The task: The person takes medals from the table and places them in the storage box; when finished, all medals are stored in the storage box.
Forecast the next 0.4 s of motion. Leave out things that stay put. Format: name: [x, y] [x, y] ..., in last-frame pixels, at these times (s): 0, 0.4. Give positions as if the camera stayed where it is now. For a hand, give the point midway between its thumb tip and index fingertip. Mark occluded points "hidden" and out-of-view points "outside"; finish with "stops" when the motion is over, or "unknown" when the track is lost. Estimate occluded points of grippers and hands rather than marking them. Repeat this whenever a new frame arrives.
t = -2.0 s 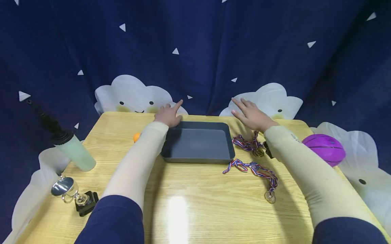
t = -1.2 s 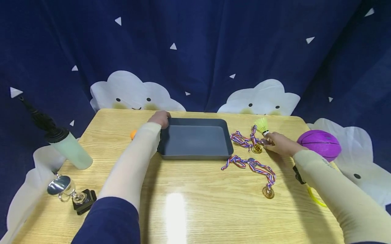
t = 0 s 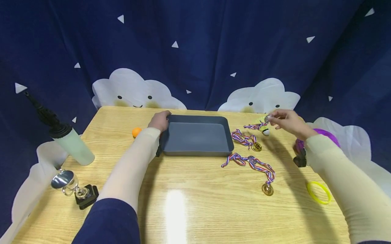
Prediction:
silver medal with striped ribbon: [260, 125] [234, 102]
right hand: [268, 119] [239, 97]

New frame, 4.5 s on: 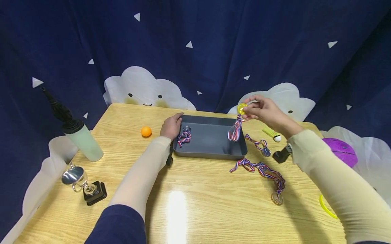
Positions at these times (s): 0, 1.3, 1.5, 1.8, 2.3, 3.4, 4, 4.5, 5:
gold medal with striped ribbon: [239, 120] [194, 134] stops
silver medal with striped ribbon: [262, 147] [262, 147] [262, 147] [262, 147] [262, 147] [243, 116] [216, 131] [209, 137] [208, 136]
right hand: [245, 108] [201, 126] [210, 122] [240, 127] [270, 152] [251, 110] [221, 121] [209, 130] [216, 122]

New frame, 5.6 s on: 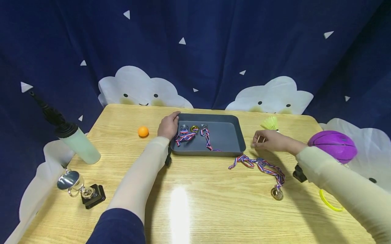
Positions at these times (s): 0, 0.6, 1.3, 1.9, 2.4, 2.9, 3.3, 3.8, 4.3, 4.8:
silver medal with striped ribbon: [250, 161] [250, 161] [252, 157] [258, 123] [222, 130] [216, 134] stops
right hand: [254, 145] [260, 162] [265, 153] [261, 111] [224, 121] [219, 128] [218, 128] [242, 127] [270, 179] [276, 196]

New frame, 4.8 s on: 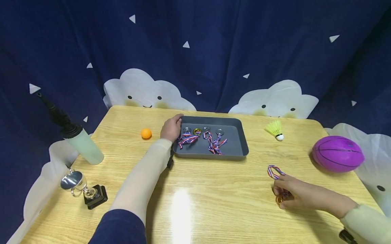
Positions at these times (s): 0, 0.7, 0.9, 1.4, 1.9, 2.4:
bronze medal with striped ribbon: [282, 192] [279, 192] [271, 179] [251, 141] [234, 130] [229, 137]
right hand: [279, 201] [278, 198] [271, 185] [255, 137] [238, 121] [232, 131]

